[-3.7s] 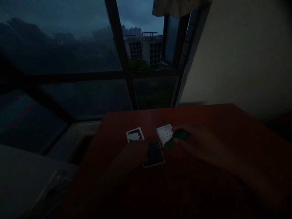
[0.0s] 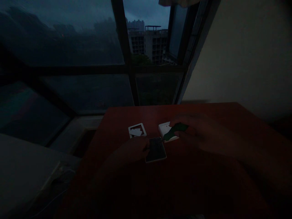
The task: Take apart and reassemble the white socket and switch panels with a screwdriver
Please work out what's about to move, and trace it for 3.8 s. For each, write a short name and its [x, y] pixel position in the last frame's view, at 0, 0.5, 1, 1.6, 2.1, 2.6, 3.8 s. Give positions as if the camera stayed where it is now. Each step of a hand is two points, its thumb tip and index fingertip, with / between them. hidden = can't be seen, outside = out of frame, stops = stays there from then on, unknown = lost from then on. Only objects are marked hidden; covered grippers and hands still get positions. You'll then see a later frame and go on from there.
green-handled screwdriver: [168, 136] [169, 139] [171, 139] [182, 144] [184, 141] [177, 145] [171, 148]
black switch base plate: [156, 150] [156, 150] [156, 150] [156, 150] [156, 150] [156, 151] [137, 147]
left hand: [147, 150]/[146, 150] [146, 150]/[146, 151] [140, 141]/[141, 141] [118, 150]/[120, 148] [119, 153]/[122, 148] [156, 167]/[160, 143] [141, 155]/[139, 136]
right hand: [179, 133]/[168, 128] [179, 136]/[170, 134] [183, 135]/[175, 132] [195, 138]/[190, 135] [199, 135]/[196, 132] [185, 146]/[178, 143] [177, 154]/[173, 148]

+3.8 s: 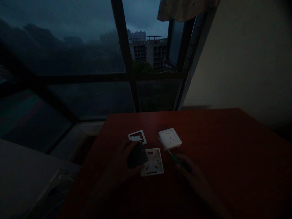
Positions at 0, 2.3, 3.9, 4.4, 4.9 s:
green-handled screwdriver: [172, 156] [171, 156] [170, 156] [166, 153] [154, 142]
black switch base plate: [137, 156] [147, 161] stops
white switch back box: [152, 162] [112, 133] stops
white switch rocker: [136, 138] [136, 138] hidden [144, 144] [146, 153]
left hand: [140, 164]/[139, 143] [118, 136]/[110, 125] [138, 138]/[141, 135] [138, 143]/[142, 143] [135, 154]/[137, 147]
right hand: [178, 164]/[175, 157] [170, 164]/[167, 154] [170, 164]/[167, 157] [164, 158]/[161, 157] [147, 151]/[148, 147]

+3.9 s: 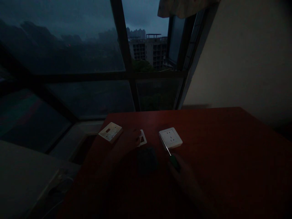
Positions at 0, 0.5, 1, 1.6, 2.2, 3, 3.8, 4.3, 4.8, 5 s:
green-handled screwdriver: [171, 156] [166, 152] [154, 141] [155, 148] [153, 149] stops
white switch rocker: hidden [144, 144] [146, 153] [144, 160] [143, 160] [144, 164] stops
left hand: [138, 138]/[141, 135] [138, 143]/[142, 143] [135, 154]/[137, 147] [140, 157]/[142, 152] [141, 158]/[143, 151] [144, 161]/[146, 151] [145, 159]/[146, 151] [147, 170]/[148, 154] [146, 170]/[147, 153] [144, 166]/[147, 152]
right hand: [170, 163]/[167, 156] [164, 158]/[161, 157] [148, 151]/[148, 147] [154, 153]/[153, 149] [152, 156]/[150, 148] [149, 159]/[150, 152] [150, 156]/[152, 154] [152, 155]/[152, 152] [153, 154]/[151, 152] [150, 156]/[152, 153]

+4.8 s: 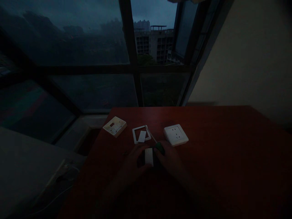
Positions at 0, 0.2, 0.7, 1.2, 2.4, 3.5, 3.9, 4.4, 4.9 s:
green-handled screwdriver: [156, 144] [156, 144] [156, 144] [156, 144] [157, 142] [163, 161] [163, 142] [163, 145] [163, 146]
white switch rocker: [142, 137] [142, 137] [142, 137] [142, 137] [142, 137] [153, 154] [150, 150] [153, 155] [156, 156]
left hand: [150, 165]/[151, 148] [148, 160]/[151, 148] [148, 154]/[148, 144] [147, 151]/[149, 147] [145, 142]/[148, 131] [157, 164]/[157, 144] [154, 159]/[152, 140] [158, 167]/[158, 145] [149, 157]/[151, 145]
right hand: [157, 149]/[155, 147] [154, 151]/[156, 148] [152, 152]/[156, 148] [152, 150]/[157, 149] [157, 147]/[157, 147] [162, 169]/[159, 163] [160, 150]/[160, 147] [160, 153]/[161, 149] [161, 153]/[161, 147]

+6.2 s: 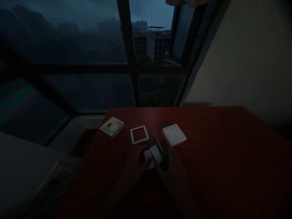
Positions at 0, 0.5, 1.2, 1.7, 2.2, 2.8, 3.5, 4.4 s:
green-handled screwdriver: [163, 152] [165, 151] [160, 146] [158, 148] [160, 148] [159, 147] [160, 151] [165, 149]
left hand: [148, 158]/[149, 147] [148, 157]/[150, 148] [149, 157]/[150, 146] [148, 158]/[151, 147] [152, 159]/[152, 148] [151, 156]/[151, 149] [152, 157]/[152, 149] [140, 142]/[142, 140]
right hand: [159, 160]/[163, 153] [165, 156]/[164, 150] [160, 154]/[160, 153] [158, 157]/[159, 155] [158, 157]/[159, 153] [158, 152]/[159, 155] [157, 161]/[158, 156] [163, 154]/[162, 157]

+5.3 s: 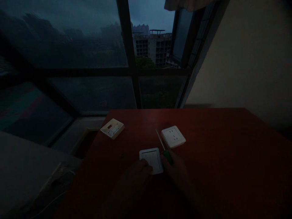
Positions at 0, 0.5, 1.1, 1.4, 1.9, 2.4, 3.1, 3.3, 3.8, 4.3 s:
green-handled screwdriver: [165, 151] [165, 151] [164, 151] [164, 151] [164, 151] [165, 152] [164, 151] [164, 151] [169, 150] [178, 133]
white square switch frame: [151, 161] [151, 161] [151, 161] [151, 161] [150, 161] [150, 161] [104, 149] [105, 149] [105, 149] [101, 150]
white switch rocker: [147, 161] [148, 163] [148, 163] [147, 162] [148, 163] [147, 163] [101, 149] [102, 149] [100, 149] [98, 148]
white switch rocker: [154, 161] [155, 161] [155, 161] [155, 161] [154, 161] [154, 161] [106, 151] [107, 150] [107, 150] [104, 151]
left hand: [146, 176]/[152, 173] [150, 174]/[151, 150] [151, 177]/[154, 151] [150, 178]/[153, 150] [150, 176]/[155, 150] [148, 175]/[152, 152] [108, 152]/[101, 137] [109, 152]/[102, 137] [112, 148]/[109, 136] [165, 160]/[164, 138]
right hand: [162, 155]/[162, 160] [162, 156]/[162, 159] [162, 157]/[161, 159] [162, 156]/[162, 160] [162, 157]/[161, 158] [162, 156]/[162, 160] [163, 156]/[162, 159] [163, 156]/[162, 160] [166, 155]/[165, 158] [176, 137]/[175, 136]

